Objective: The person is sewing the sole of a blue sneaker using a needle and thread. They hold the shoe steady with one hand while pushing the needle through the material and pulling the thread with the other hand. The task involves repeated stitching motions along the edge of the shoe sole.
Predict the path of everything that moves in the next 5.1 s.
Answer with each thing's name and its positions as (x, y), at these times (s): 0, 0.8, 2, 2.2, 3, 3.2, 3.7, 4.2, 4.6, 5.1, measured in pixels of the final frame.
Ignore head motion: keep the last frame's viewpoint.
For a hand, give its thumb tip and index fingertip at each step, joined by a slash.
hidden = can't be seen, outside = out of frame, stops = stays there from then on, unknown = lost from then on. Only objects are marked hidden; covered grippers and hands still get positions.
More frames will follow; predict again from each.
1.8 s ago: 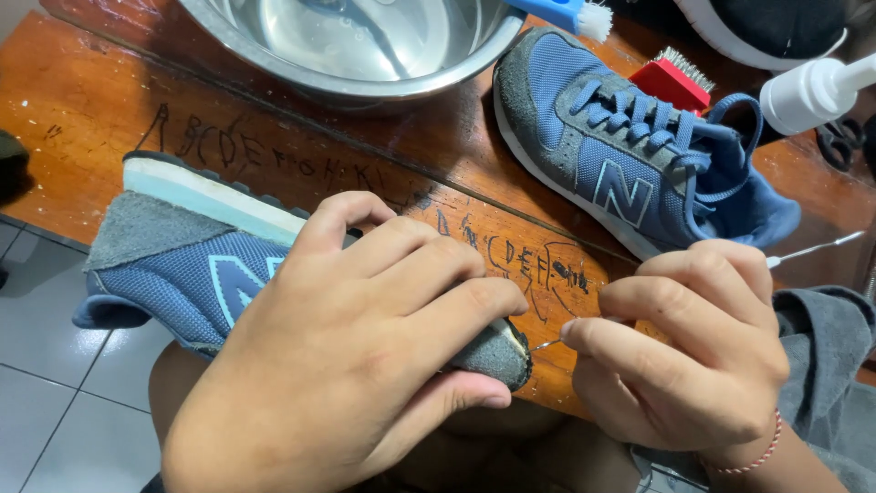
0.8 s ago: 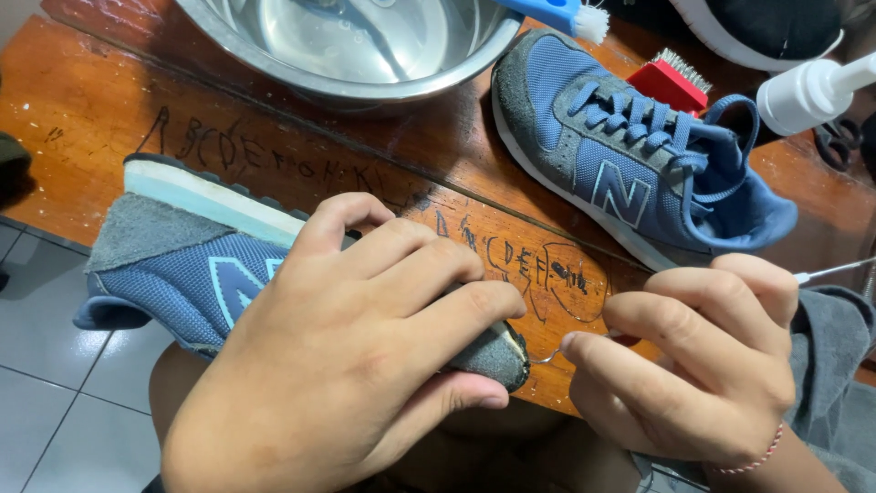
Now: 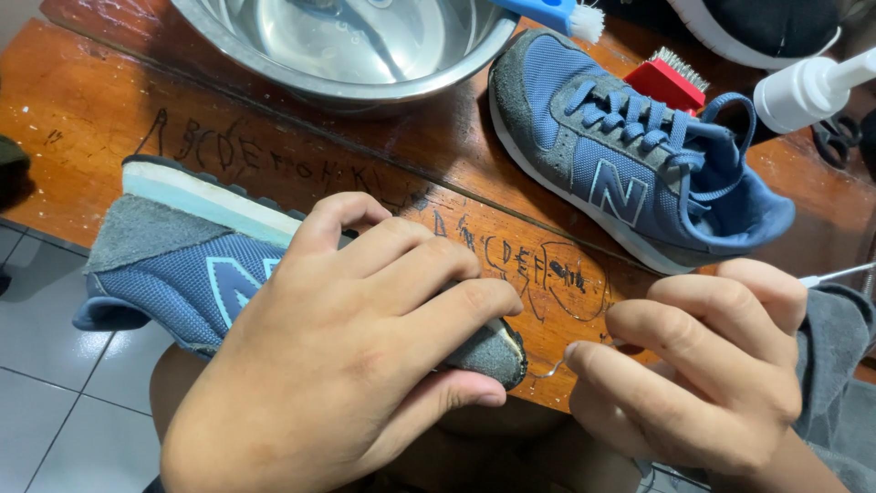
thin metal hooked needle tool: (612, 341) (611, 328) (601, 317) (597, 313) (604, 321) (607, 324) (613, 330) (608, 336) (617, 341) (626, 331)
left hand: (515, 387)/(503, 303) (513, 386)/(503, 303) (514, 392)/(500, 282) (513, 391)/(490, 301) (515, 393)/(491, 302) (516, 394)/(491, 302) (513, 391)/(507, 317) (514, 383)/(504, 312) stops
right hand: (612, 352)/(578, 357) (591, 341)/(567, 336) (582, 319)/(553, 327) (584, 310)/(544, 324) (592, 327)/(554, 334) (603, 328)/(556, 329) (607, 324)/(559, 339) (654, 346)/(569, 335) (664, 332)/(564, 343) (629, 328)/(572, 336)

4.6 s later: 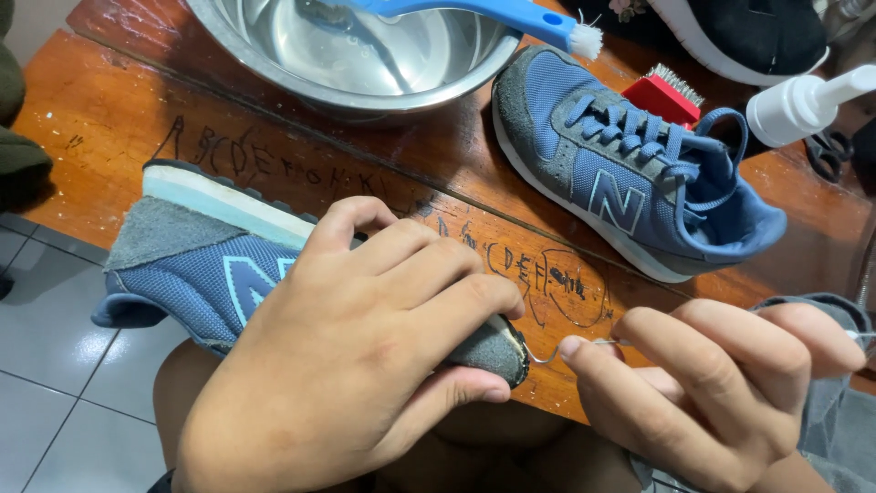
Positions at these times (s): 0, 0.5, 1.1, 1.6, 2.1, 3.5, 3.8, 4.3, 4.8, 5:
thin metal hooked needle tool: (617, 342) (626, 333) (611, 334) (614, 330) (619, 330) (596, 323) (582, 316) (589, 309) stops
left hand: (521, 384)/(504, 310) (520, 388)/(505, 310) (520, 387)/(505, 307) (519, 386)/(504, 305) (519, 386)/(505, 307) (520, 394)/(509, 275) (524, 396)/(513, 258) (519, 399)/(511, 252) (519, 400)/(509, 265) (520, 400)/(505, 268)
right hand: (663, 334)/(566, 345) (629, 330)/(574, 338) (621, 331)/(557, 339) (629, 320)/(569, 337) (640, 326)/(563, 331) (591, 330)/(547, 327) (572, 312)/(537, 318) (589, 310)/(544, 308) (573, 315)/(545, 313) (576, 312)/(545, 310)

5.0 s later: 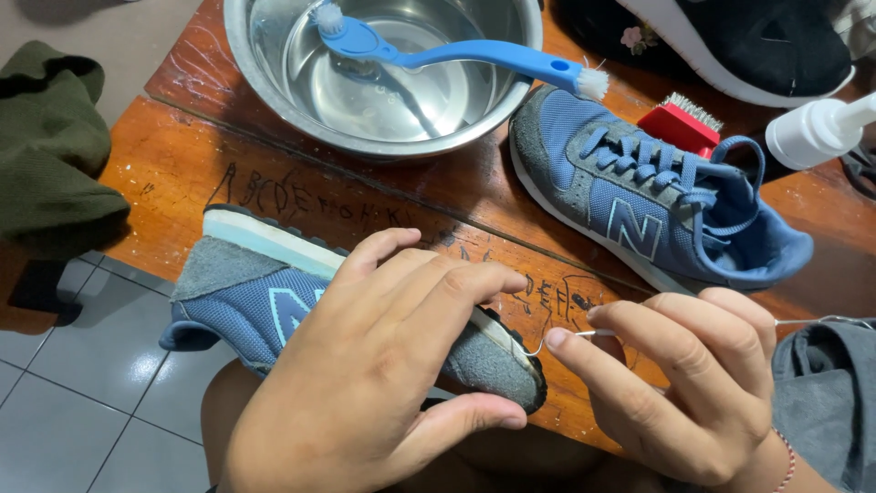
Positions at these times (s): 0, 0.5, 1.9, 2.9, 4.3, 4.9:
left hand: (532, 421)/(514, 294) (530, 419)/(516, 290) (530, 419)/(514, 296) (529, 428)/(515, 287) (517, 415)/(506, 264) (516, 417)/(509, 278)
right hand: (586, 335)/(557, 334) (605, 324)/(554, 332) (581, 345)/(549, 342) (575, 335)/(536, 338) (576, 354)/(560, 342) (580, 345)/(558, 340)

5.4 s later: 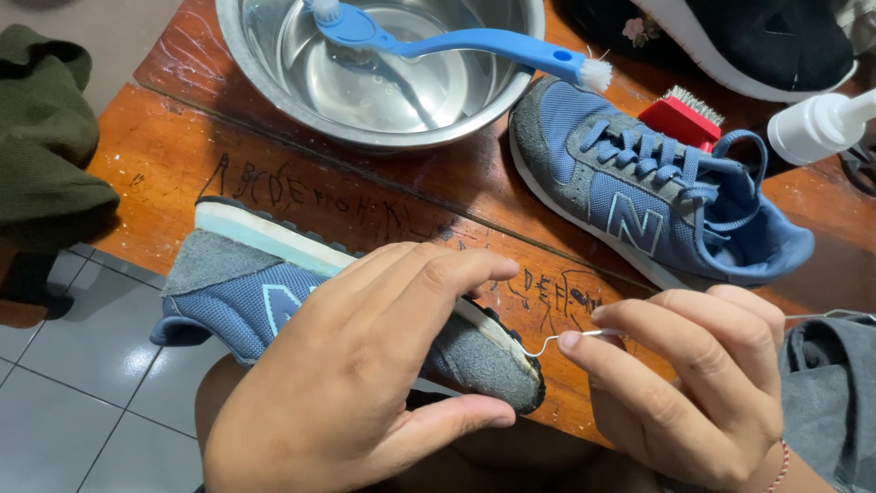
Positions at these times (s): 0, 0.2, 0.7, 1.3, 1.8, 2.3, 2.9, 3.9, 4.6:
thin metal hooked needle tool: (606, 331) (601, 329) (607, 327) (606, 333) (600, 327) (612, 339) (610, 335) (625, 352) (638, 362)
right hand: (592, 340)/(565, 338) (587, 340)/(558, 332) (598, 340)/(563, 331) (593, 335)/(564, 338) (591, 338)/(558, 332) (603, 346)/(573, 343) (594, 339)/(570, 340) (628, 358)/(593, 366) (634, 368)/(607, 380)

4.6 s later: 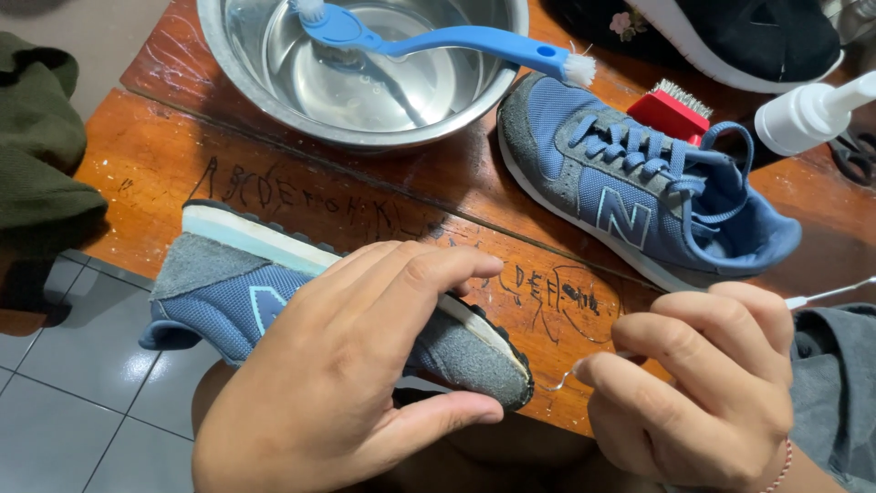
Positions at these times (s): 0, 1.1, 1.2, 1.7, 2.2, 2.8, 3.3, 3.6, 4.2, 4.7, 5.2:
thin metal hooked needle tool: (624, 355) (618, 350) (606, 340) (606, 342) (611, 340) (612, 342) (612, 338) (608, 340) (612, 355) stops
left hand: (508, 411)/(493, 272) (508, 410)/(494, 273) (510, 411)/(495, 273) (509, 410)/(496, 272) (509, 410)/(496, 272) (510, 411)/(495, 273) (507, 411)/(495, 276) (509, 409)/(504, 321) (509, 405)/(509, 342) (507, 399)/(506, 329) (506, 400)/(504, 329)
right hand: (619, 361)/(595, 373) (611, 358)/(584, 362) (599, 350)/(569, 349) (599, 349)/(569, 351) (600, 344)/(575, 350) (598, 350)/(574, 353) (599, 342)/(573, 348) (589, 346)/(570, 351) (609, 350)/(573, 358) (614, 356)/(574, 360) (605, 351)/(571, 356)

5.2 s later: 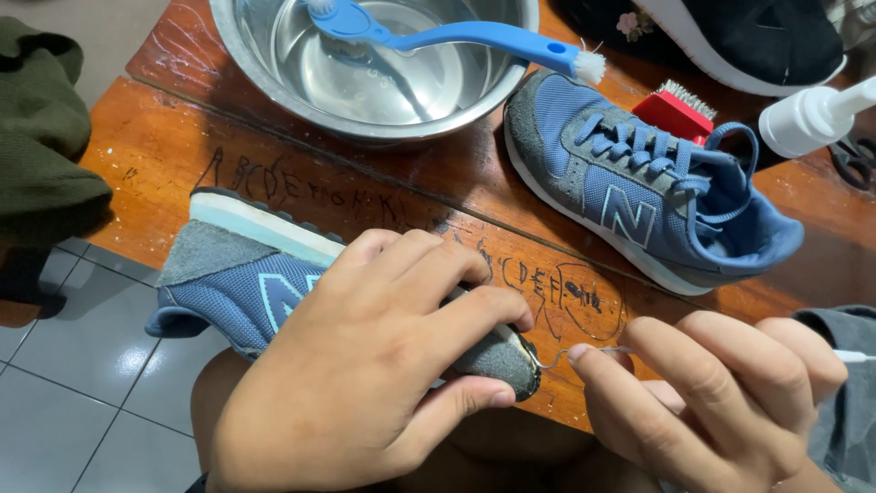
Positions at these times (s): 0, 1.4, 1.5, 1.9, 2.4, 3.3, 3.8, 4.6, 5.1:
thin metal hooked needle tool: (620, 349) (621, 348) (632, 347) (648, 331) (638, 336) (613, 329) (611, 331) (606, 328) (604, 323)
left hand: (517, 394)/(515, 324) (514, 386)/(537, 320) (514, 385)/(533, 329) (515, 381)/(517, 339) (520, 377)/(518, 335) (520, 382)/(520, 329) (521, 388)/(521, 327) (523, 387)/(520, 313) (519, 387)/(516, 312)
right hand: (614, 347)/(580, 352) (624, 333)/(579, 353) (629, 336)/(590, 352) (661, 333)/(600, 337) (642, 330)/(589, 343) (611, 337)/(566, 331) (602, 344)/(566, 334) (591, 341)/(567, 329) (594, 333)/(559, 326)

